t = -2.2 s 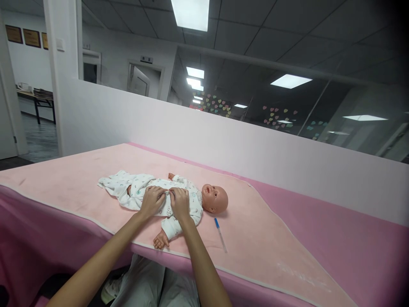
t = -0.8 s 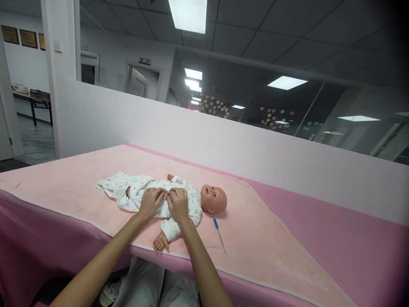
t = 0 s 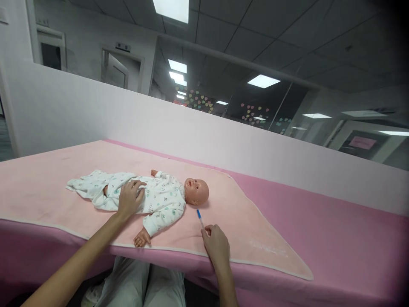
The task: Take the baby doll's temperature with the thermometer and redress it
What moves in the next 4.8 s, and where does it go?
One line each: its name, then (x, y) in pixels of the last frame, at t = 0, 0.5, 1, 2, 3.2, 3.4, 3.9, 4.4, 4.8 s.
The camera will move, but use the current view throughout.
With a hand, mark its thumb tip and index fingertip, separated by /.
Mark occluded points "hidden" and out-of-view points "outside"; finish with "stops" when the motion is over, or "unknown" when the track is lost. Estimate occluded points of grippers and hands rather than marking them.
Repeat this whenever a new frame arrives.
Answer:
thermometer with blue tip: (202, 223) (171, 179) (165, 176) (177, 172) (177, 186) (186, 184) (199, 204) (196, 219) (196, 220)
left hand: (142, 188)/(146, 186) (156, 182)/(161, 176) (151, 172)/(155, 174) (151, 182)/(155, 184) (154, 185)/(156, 188) (154, 186)/(156, 189) (154, 186)/(155, 189) (155, 186)/(157, 188) (175, 185)/(175, 188)
right hand: (207, 230)/(206, 232) (184, 183)/(180, 185) (176, 177)/(175, 175) (190, 166)/(184, 173) (182, 180)/(182, 185) (191, 180)/(189, 183) (200, 204)/(199, 203) (200, 223)/(198, 225) (179, 188)/(176, 190)

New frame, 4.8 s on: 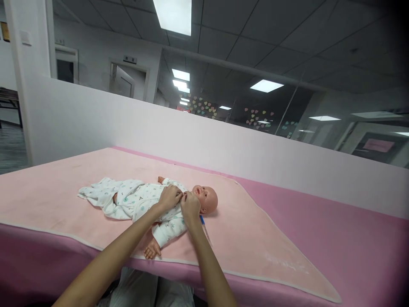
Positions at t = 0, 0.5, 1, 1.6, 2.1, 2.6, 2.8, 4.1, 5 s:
left hand: (182, 193)/(182, 196) (184, 193)/(184, 197) (182, 192)/(183, 198) (182, 191)/(184, 197) (183, 190)/(183, 197) (181, 193)/(183, 195) (183, 192)/(184, 194) (183, 192)/(186, 194) (173, 195)/(176, 194)

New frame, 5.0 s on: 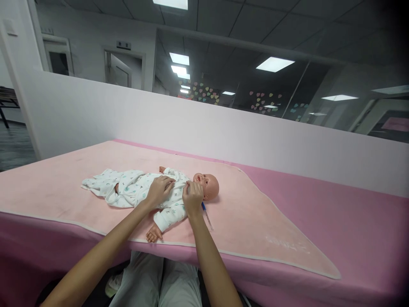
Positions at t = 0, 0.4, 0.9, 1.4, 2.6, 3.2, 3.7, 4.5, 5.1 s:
left hand: (174, 183)/(177, 183) (171, 188)/(174, 187) (171, 183)/(173, 184) (170, 182)/(172, 183) (166, 186)/(168, 185) (159, 186)/(161, 187) (157, 184)/(159, 186) (158, 184)/(160, 185) (169, 173)/(172, 174)
right hand: (189, 184)/(186, 183) (175, 189)/(174, 189) (172, 187)/(172, 187) (172, 186)/(171, 187) (175, 186)/(174, 186) (161, 189)/(162, 189) (161, 186)/(160, 187) (161, 185)/(160, 183) (198, 203)/(196, 202)

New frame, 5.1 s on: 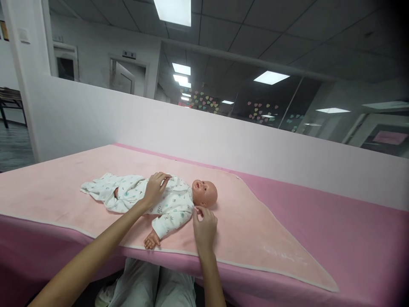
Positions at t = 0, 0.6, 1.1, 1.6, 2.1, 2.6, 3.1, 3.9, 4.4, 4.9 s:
thermometer with blue tip: (206, 223) (207, 224) (187, 190) hidden hidden hidden hidden hidden hidden hidden
left hand: (168, 179)/(172, 179) (181, 187)/(182, 188) (179, 177)/(179, 179) (175, 171)/(177, 173) (172, 180)/(174, 179) (171, 176)/(173, 174) (175, 186)/(173, 178) (171, 188)/(171, 178) stops
right hand: (196, 210)/(194, 209) (215, 231)/(212, 236) (192, 193)/(190, 198) (181, 188)/(181, 188) (178, 190)/(182, 188) (180, 190)/(181, 189) (185, 187)/(186, 184) (204, 183)/(201, 180) (209, 185)/(204, 186) (210, 188)/(207, 187)

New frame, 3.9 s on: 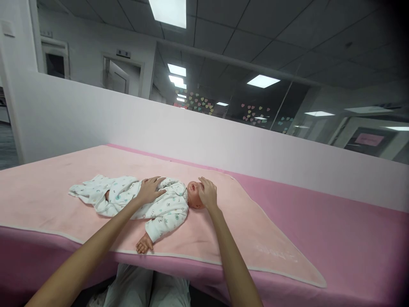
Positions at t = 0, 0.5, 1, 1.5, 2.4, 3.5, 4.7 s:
right hand: (199, 184)/(196, 181) (204, 186)/(199, 187) (205, 189)/(202, 188) (205, 188)/(201, 187) (205, 185)/(202, 185) (203, 184)/(200, 183) (208, 183)/(205, 182)

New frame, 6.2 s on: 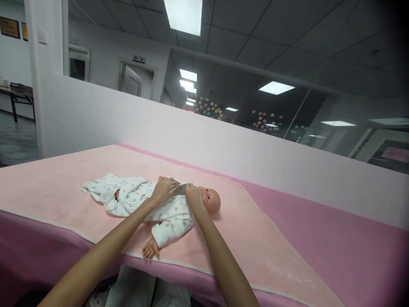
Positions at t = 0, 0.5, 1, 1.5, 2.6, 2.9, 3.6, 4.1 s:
thermometer with blue tip: hidden (195, 192) (181, 197) (179, 197) (207, 234) stops
left hand: (181, 185)/(181, 187) (178, 196)/(179, 199) (171, 197)/(171, 195) (168, 197)/(170, 194) (175, 198)/(178, 197) (187, 193)/(190, 193) stops
right hand: (192, 191)/(187, 191) (208, 191)/(207, 192) (195, 196)/(196, 196) (193, 199)/(190, 198) (210, 238)/(208, 242) (194, 201)/(189, 201) (188, 202)/(186, 196) (189, 199)/(184, 197)

